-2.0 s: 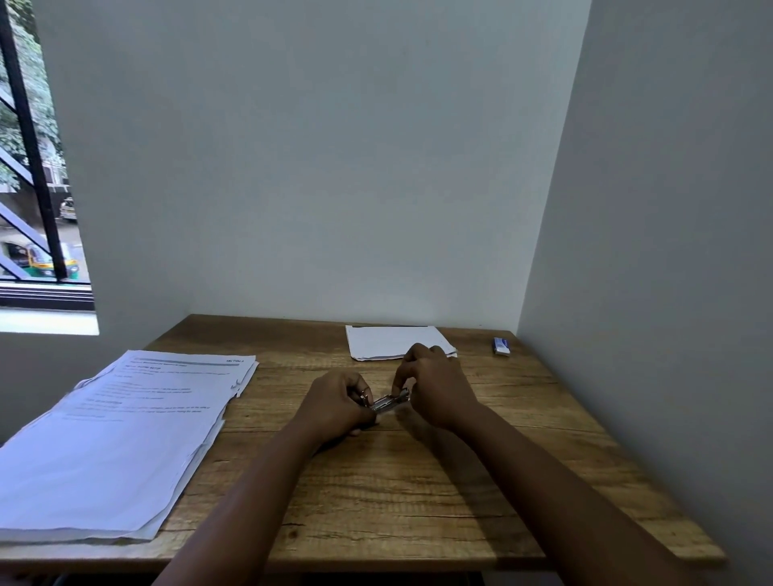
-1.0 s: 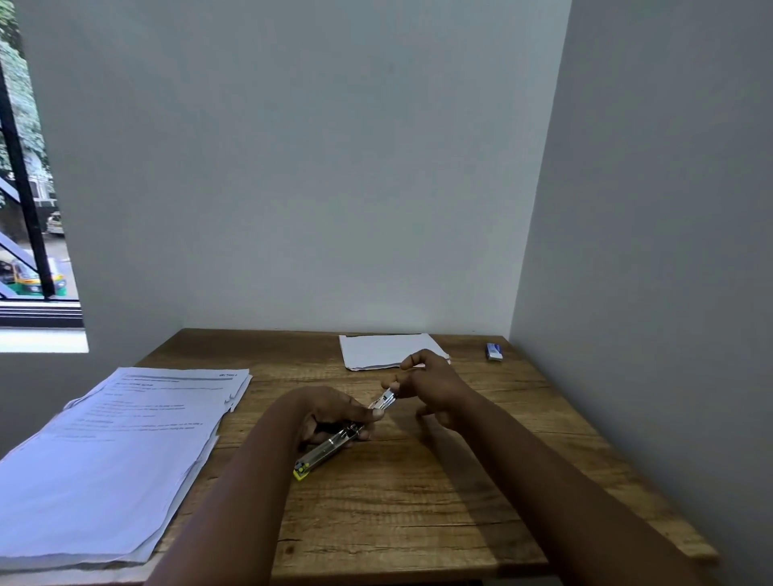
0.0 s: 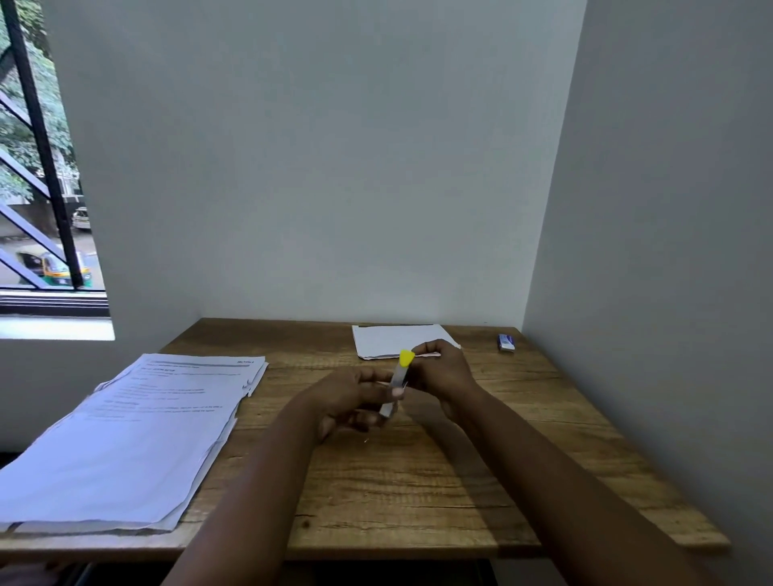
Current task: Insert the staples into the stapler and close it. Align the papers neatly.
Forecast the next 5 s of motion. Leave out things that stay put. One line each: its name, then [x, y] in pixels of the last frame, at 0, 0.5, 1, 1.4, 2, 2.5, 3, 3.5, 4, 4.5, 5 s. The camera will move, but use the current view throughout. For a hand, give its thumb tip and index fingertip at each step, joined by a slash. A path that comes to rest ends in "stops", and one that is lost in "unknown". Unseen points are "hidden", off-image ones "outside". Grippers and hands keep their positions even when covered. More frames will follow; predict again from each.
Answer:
silver stapler with yellow tips: [396, 384] [400, 386] [427, 405] [428, 414] stops
set of printed white sheets: [139, 433] [139, 433] [139, 433] [139, 433] [131, 437] [112, 435] [232, 354] [390, 334] [426, 360] [426, 367] [458, 380]
left hand: [401, 395]/[401, 386] [409, 402]/[405, 389] [417, 422]/[415, 395] [289, 370]/[292, 364] [71, 393]/[75, 395] [79, 396]/[65, 372] [189, 332]/[188, 302] [326, 320]/[325, 305] [352, 337]/[349, 316] [355, 313]/[351, 314] [395, 297]/[392, 291]
right hand: [407, 369]/[413, 355] [412, 363]/[411, 354] [451, 412]/[432, 395] [391, 387]/[394, 367] [241, 412]/[239, 390] [221, 402]/[230, 377] [330, 342]/[324, 316] [433, 325]/[434, 300] [462, 324]/[456, 306] [467, 315]/[463, 317] [396, 297]/[398, 302]

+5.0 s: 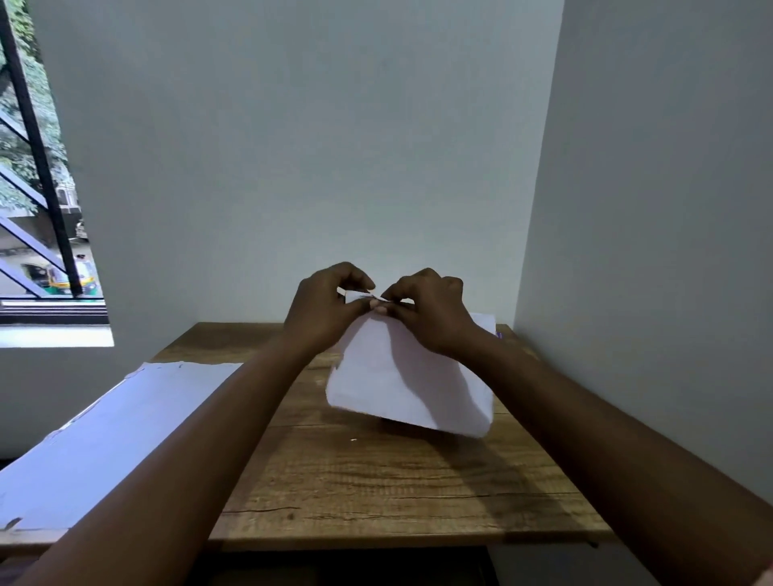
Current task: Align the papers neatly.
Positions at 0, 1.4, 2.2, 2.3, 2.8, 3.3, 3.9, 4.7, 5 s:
set of printed white sheets: [408, 369] [355, 311] [384, 305] [382, 308] [367, 304] [368, 323] [378, 361] [390, 296] [368, 306]
left hand: [375, 296]/[372, 290] [275, 271]/[282, 267] [334, 342]/[327, 334] [338, 349]/[348, 339] [341, 330]/[356, 315] [329, 360]/[330, 309] [337, 359]/[326, 317] [396, 345]/[366, 310] [389, 349]/[386, 323]
right hand: [376, 296]/[379, 301] [476, 315]/[476, 320] [413, 339]/[404, 334] [411, 339]/[402, 335] [414, 356]/[406, 333] [419, 343]/[434, 334] [423, 359]/[409, 342] [401, 343]/[425, 304] [400, 367]/[418, 317]

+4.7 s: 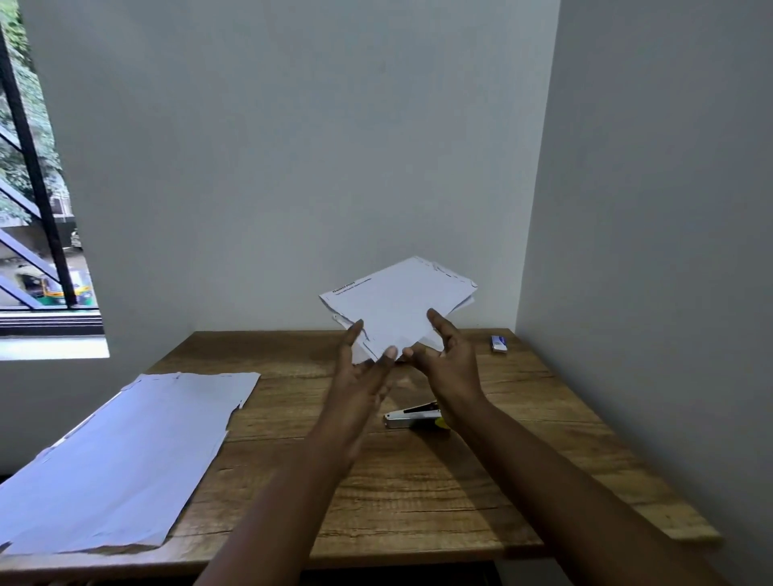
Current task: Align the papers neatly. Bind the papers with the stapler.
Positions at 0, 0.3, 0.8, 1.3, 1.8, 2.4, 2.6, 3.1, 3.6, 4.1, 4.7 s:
silver stapler with yellow tips: [415, 417] [415, 417] [423, 415] [442, 399] [423, 380] [459, 301] [450, 309] [455, 296] [449, 351] [471, 350] [443, 394]
set of printed white sheets: [396, 304] [372, 315] [361, 355] [377, 370] [372, 359] [411, 390] [424, 389] [409, 377] [389, 304] [390, 310] [386, 311]
left hand: [401, 353]/[369, 317] [393, 357]/[389, 330] [383, 378]/[384, 350] [386, 388]/[385, 356] [385, 380]/[377, 345] [351, 386]/[328, 332] [352, 382]/[332, 325] [330, 363]/[302, 332] [378, 368]/[320, 320] [371, 374]/[374, 347] [376, 373]/[372, 342]
right hand: [405, 350]/[428, 310] [403, 375]/[421, 324] [428, 418]/[424, 353] [431, 389]/[416, 380] [421, 386]/[420, 374] [442, 319]/[434, 306] [435, 329]/[435, 338] [430, 317]/[437, 321] [418, 336]/[421, 338] [442, 337]/[451, 343] [422, 369]/[416, 388]

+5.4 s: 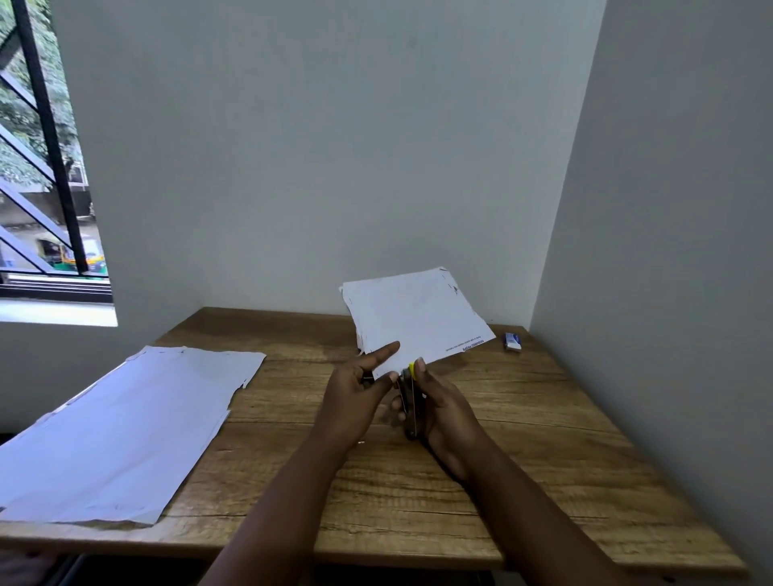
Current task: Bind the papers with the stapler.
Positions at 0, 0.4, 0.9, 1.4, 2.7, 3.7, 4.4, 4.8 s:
silver stapler with yellow tips: [411, 399] [415, 400] [418, 404] [508, 364] [482, 371] [426, 410] [426, 397] [424, 401]
set of printed white sheets: [413, 318] [419, 319] [422, 327] [423, 336] [408, 373] [397, 341] [426, 319] [427, 328]
left hand: [396, 372]/[399, 340] [403, 378]/[404, 346] [403, 384]/[404, 352] [394, 381]/[398, 349] [366, 351]/[369, 367] [385, 362]/[380, 347] [403, 378]/[404, 356] [408, 380]/[408, 354]
right hand: [414, 359]/[387, 378] [411, 362]/[397, 382] [407, 368]/[399, 383] [482, 378]/[512, 337] [473, 375]/[469, 350] [416, 389]/[410, 395] [423, 370]/[405, 382] [423, 372]/[409, 382]

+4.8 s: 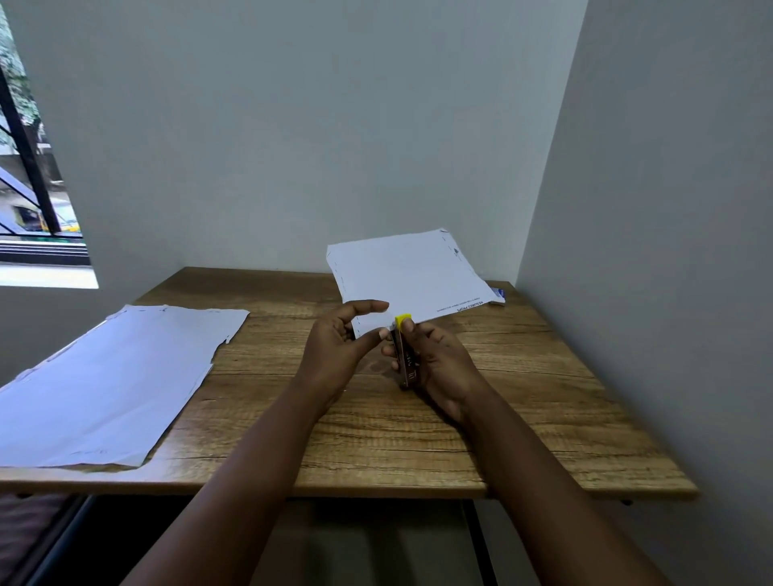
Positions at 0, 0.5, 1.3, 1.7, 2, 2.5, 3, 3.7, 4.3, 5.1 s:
silver stapler with yellow tips: [403, 349] [409, 350] [514, 313] [496, 315] [445, 332] [506, 311] [505, 309] [493, 316] [403, 347] [402, 347]
set of printed white sheets: [407, 278] [416, 262] [405, 277] [400, 325] [383, 320] [405, 323] [406, 324] [402, 312] [382, 272] [403, 267]
left hand: [388, 330]/[388, 304] [392, 331]/[392, 306] [374, 328]/[386, 302] [374, 319]/[378, 302] [352, 305]/[356, 298] [338, 290]/[339, 314] [335, 288]/[341, 311] [348, 293]/[341, 309] [372, 318]/[368, 293] [388, 330]/[383, 299]
right hand: [403, 321]/[389, 332] [405, 323]/[395, 332] [482, 295]/[494, 295] [468, 330]/[473, 314] [426, 343]/[432, 319] [474, 304]/[479, 297] [468, 304]/[471, 301] [461, 314]/[470, 300] [405, 314]/[386, 334] [403, 315]/[384, 326]

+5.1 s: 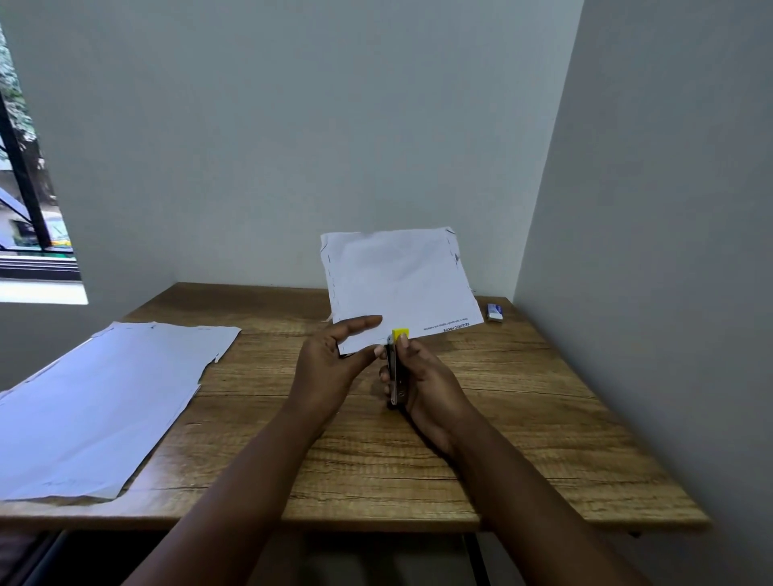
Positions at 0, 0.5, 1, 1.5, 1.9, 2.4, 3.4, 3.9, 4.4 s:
silver stapler with yellow tips: [396, 367] [398, 367] [405, 363] [507, 327] [493, 326] [501, 331] [376, 396] [397, 411] [397, 411]
set of printed white sheets: [397, 284] [407, 278] [398, 275] [413, 290] [405, 329] [409, 339] [317, 273] [346, 285] [388, 276]
left hand: [382, 349]/[377, 317] [384, 349]/[381, 318] [382, 347]/[378, 316] [381, 360]/[385, 321] [370, 339]/[371, 344] [344, 324]/[350, 347] [293, 313]/[232, 305] [313, 321]/[250, 299] [343, 293]/[345, 275]
right hand: [397, 334]/[378, 345] [396, 336]/[381, 345] [407, 327]/[391, 337] [475, 354]/[494, 310] [466, 330]/[487, 311] [474, 319]/[471, 315] [352, 423]/[369, 386] [439, 317]/[437, 299] [427, 300]/[430, 287]

